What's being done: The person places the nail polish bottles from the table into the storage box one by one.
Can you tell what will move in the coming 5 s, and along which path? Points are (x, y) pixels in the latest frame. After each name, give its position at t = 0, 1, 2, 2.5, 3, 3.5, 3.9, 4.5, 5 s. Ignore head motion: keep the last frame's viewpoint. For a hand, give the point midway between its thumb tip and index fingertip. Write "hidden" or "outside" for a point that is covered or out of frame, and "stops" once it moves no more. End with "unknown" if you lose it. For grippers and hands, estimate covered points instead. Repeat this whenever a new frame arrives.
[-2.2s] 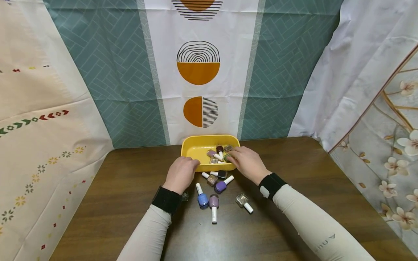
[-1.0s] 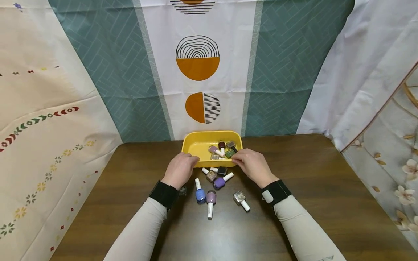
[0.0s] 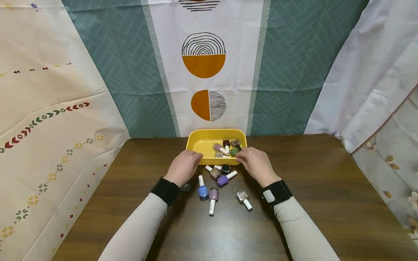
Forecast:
silver-green glitter nail polish bottle: (186, 187) (186, 187) (184, 187) (183, 186) (184, 186) (186, 178) (190, 170) (194, 155) (196, 148)
left hand: (199, 160) (175, 182) (174, 191) (174, 193) (174, 192) (176, 186) (179, 178) (184, 162) (186, 155)

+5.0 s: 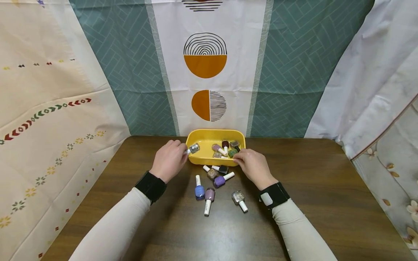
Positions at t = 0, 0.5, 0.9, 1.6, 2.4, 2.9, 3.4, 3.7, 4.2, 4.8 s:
silver-green glitter nail polish bottle: (194, 148) (197, 146) (199, 146) (203, 147) stops
left hand: (184, 154) (187, 150) (190, 148) (194, 150) (195, 151) (196, 149) (196, 155) (198, 163) (201, 174) (199, 182)

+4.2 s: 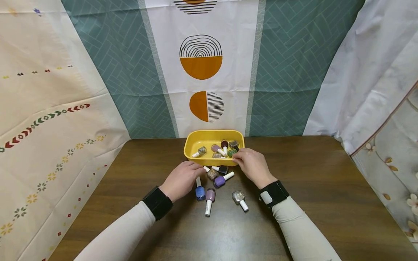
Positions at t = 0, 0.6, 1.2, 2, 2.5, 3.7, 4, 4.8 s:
blue nail polish bottle: (200, 192) (200, 192) (200, 192) (199, 191) (199, 192) (198, 189) (198, 184) (201, 170)
left hand: (200, 175) (198, 183) (199, 185) (192, 190) (190, 194) (189, 193) (189, 190) (193, 177)

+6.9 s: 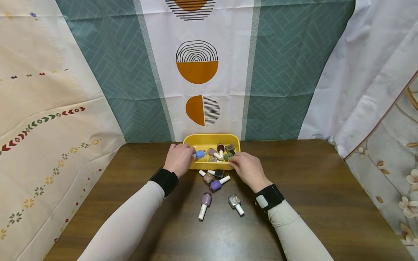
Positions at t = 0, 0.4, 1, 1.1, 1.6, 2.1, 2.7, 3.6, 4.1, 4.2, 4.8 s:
left hand: (192, 156) (193, 155) (195, 157) (195, 157) (194, 155) (195, 154) (197, 162) (196, 188) (196, 194) (197, 195) (201, 209)

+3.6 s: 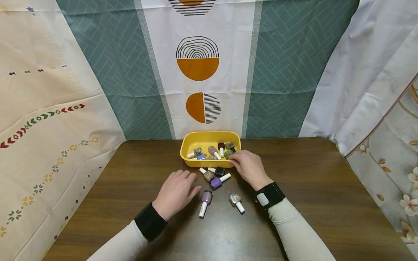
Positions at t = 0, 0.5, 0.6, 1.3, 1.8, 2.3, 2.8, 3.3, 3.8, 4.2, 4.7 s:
left hand: (197, 186) (197, 192) (197, 193) (202, 207) (202, 209) (203, 209) (202, 212) (200, 212) (197, 211) stops

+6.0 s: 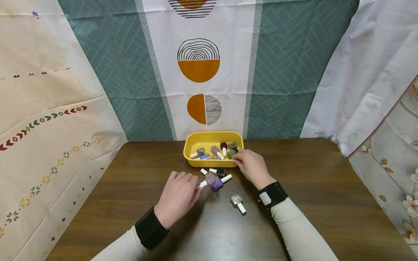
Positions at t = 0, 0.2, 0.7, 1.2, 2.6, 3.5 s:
mauve nail polish bottle: (210, 178) (211, 174) (211, 164) (209, 155) (206, 146) (208, 148)
left hand: (197, 190) (197, 185) (197, 174) (197, 163) (195, 154) (198, 153)

